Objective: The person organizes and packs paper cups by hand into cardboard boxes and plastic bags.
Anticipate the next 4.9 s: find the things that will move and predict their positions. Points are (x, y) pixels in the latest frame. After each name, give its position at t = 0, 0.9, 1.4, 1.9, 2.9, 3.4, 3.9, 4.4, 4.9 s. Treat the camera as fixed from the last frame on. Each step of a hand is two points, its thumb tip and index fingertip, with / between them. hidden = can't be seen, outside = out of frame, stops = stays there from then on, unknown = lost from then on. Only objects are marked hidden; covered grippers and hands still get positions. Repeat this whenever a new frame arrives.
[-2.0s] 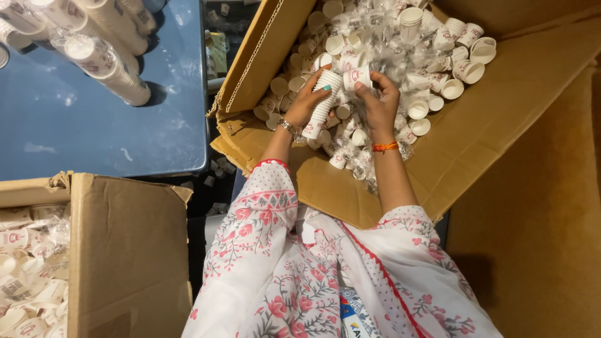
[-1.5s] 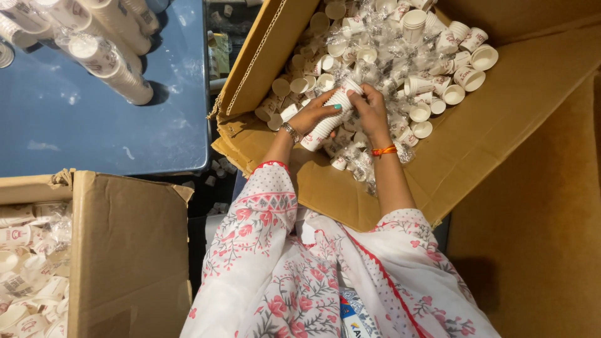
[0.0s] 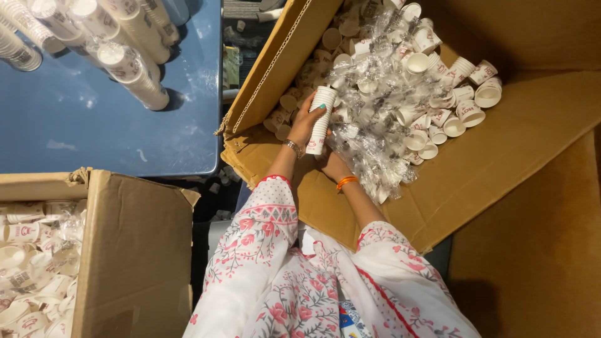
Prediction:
stack of white paper cups: (320, 120) (320, 122) (330, 129) (345, 133) (346, 112) (358, 126) (338, 102) (144, 97) (136, 133)
white paper cup with red print: hidden (338, 172) (382, 128) (375, 103) hidden hidden hidden hidden hidden
white paper cup with red print: hidden hidden hidden hidden (377, 90) (392, 99) hidden hidden hidden
left hand: (324, 109)/(319, 91) (325, 110)/(321, 91) (335, 120)/(333, 99) (341, 130)/(357, 109) (359, 118)/(353, 84) (367, 126)/(363, 96) (345, 94)/(341, 71) (161, 79)/(113, 30) (171, 139)/(169, 134)
right hand: (317, 157)/(318, 144) (332, 173)/(327, 160) (376, 140)/(371, 109) (368, 99)/(379, 88) (370, 91)/(369, 83) (393, 91)/(393, 62) (381, 75)/(385, 52) (348, 141)/(345, 137) (371, 176)/(370, 163)

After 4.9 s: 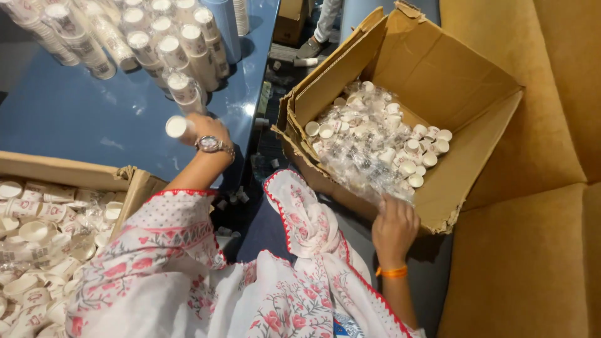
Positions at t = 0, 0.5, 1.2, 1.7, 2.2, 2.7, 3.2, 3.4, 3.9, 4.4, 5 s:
stack of white paper cups: (188, 131) (202, 130) (202, 130) (202, 130) (202, 130) (202, 130) (202, 130) (202, 130) (202, 130) (241, 152) (259, 248)
clear plastic sleeve: hidden (362, 166) (191, 104) (165, 120) (167, 114) (192, 121) (232, 153) (255, 117) (215, 105) (253, 150) (258, 251)
left hand: (212, 143)/(210, 138) (253, 143)/(248, 136) (169, 120)/(165, 95) (103, 88)/(96, 81) (104, 86)/(100, 80) (121, 89)/(140, 78) (192, 110)/(204, 113) (194, 121)/(201, 122) (181, 120)/(180, 123) (210, 142)/(207, 140) (254, 170)/(256, 169)
right hand: (381, 204)/(382, 192) (367, 174)/(369, 178) (234, 149)/(237, 153) (247, 147)/(249, 162) (234, 135)/(236, 126) (243, 127)/(248, 116) (208, 112)/(208, 100) (210, 108)/(217, 98) (200, 113)/(198, 105) (240, 161)/(244, 152) (266, 185)/(273, 184)

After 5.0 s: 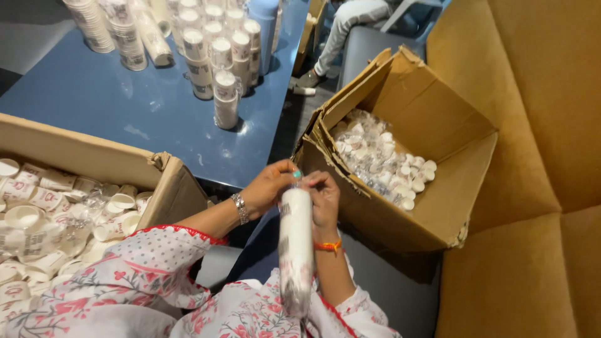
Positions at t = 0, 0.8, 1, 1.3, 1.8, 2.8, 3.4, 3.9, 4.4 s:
stack of white paper cups: (296, 246) (279, 213) (278, 223) (272, 203) (247, 105) (262, 107) stops
clear plastic sleeve: (296, 249) (279, 212) (278, 224) (272, 202) (248, 105) (262, 107) stops
torn cardboard box of cups and sleeves: (396, 152) (396, 152) (396, 152) (396, 152) (396, 152) (400, 160) (406, 183) (402, 174) (409, 157)
left hand: (295, 172)/(296, 172) (281, 167)/(279, 166) (293, 175)/(284, 174) (278, 161)/(268, 165) (248, 137)/(233, 132) (305, 251)/(304, 228) (305, 308)/(317, 304) (369, 206)/(370, 203) (363, 214)/(365, 197)
right hand: (304, 188)/(312, 187) (274, 192)/(283, 176) (289, 181)/(292, 165) (276, 184)/(274, 163) (234, 124)/(253, 121) (349, 203)/(366, 187) (347, 218)/(358, 222) (365, 198)/(363, 167) (383, 225)/(381, 194)

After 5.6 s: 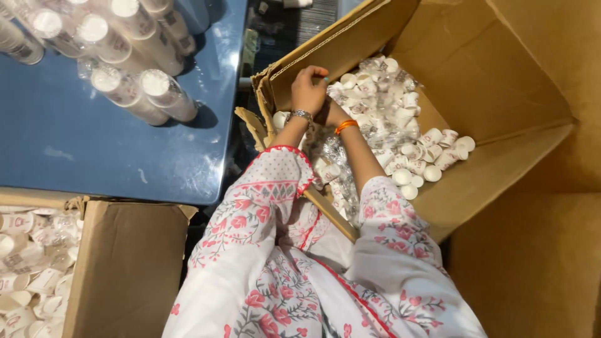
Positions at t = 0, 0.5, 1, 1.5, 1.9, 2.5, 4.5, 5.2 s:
stack of white paper cups: hidden hidden hidden (309, 79) (313, 84) (317, 86) outside outside
small bunch of nested paper cups: hidden hidden hidden hidden hidden (346, 78) outside outside
left hand: (322, 81)/(321, 75) (321, 80)/(320, 75) (317, 103)/(314, 79) (317, 89)/(305, 63) (319, 95)/(308, 68) (311, 106)/(305, 73) outside outside
right hand: (309, 114)/(306, 101) (310, 122)/(316, 111) (316, 113)/(317, 98) (308, 89)/(300, 83) (289, 119)/(285, 105) (337, 86)/(342, 74) outside outside

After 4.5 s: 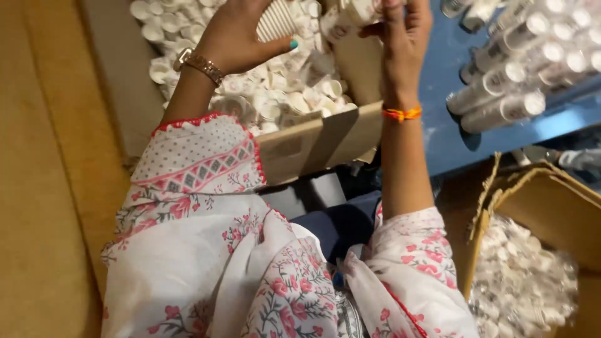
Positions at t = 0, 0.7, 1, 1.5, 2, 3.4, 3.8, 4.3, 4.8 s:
stack of white paper cups: (274, 21) (294, 53) (304, 54) (315, 66) (307, 62) (300, 61) (301, 58) (299, 61) (302, 65)
small bunch of nested paper cups: (349, 16) (309, 36) hidden hidden hidden hidden hidden hidden hidden
left hand: (282, 42)/outside (294, 73)/(295, 29) (299, 79)/(283, 8) (282, 108)/(276, 98) (298, 32)/(295, 41) (300, 26)/outside (288, 17)/(303, 4) (293, 27)/(301, 14) (296, 35)/(315, 18)
right hand: (395, 1)/outside (313, 37)/(303, 31) (288, 56)/(305, 34) (300, 50)/(311, 38) (286, 70)/(304, 43) (281, 74)/(305, 15) (282, 71)/(307, 13) (280, 72)/(303, 20) (285, 67)/(314, 22)

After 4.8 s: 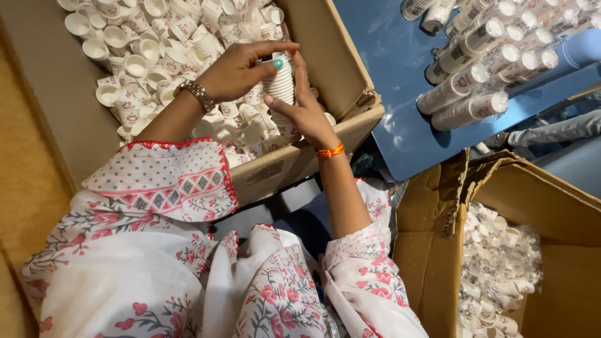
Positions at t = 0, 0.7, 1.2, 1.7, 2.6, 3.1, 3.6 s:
stack of white paper cups: (281, 92) (271, 80) (285, 82) (400, 104) (421, 127) stops
left hand: (274, 67)/(293, 48) (262, 44)/(260, 27) (294, 77)/(273, 54) (379, 90)/(379, 101) (393, 269)/(373, 266) (405, 281)/(407, 284) (384, 305)/(381, 302)
right hand: (265, 99)/(291, 50) (267, 101)/(286, 60) (275, 98)/(306, 59) (379, 108)/(408, 88) (412, 145)/(447, 128) (498, 284)/(512, 282) unknown

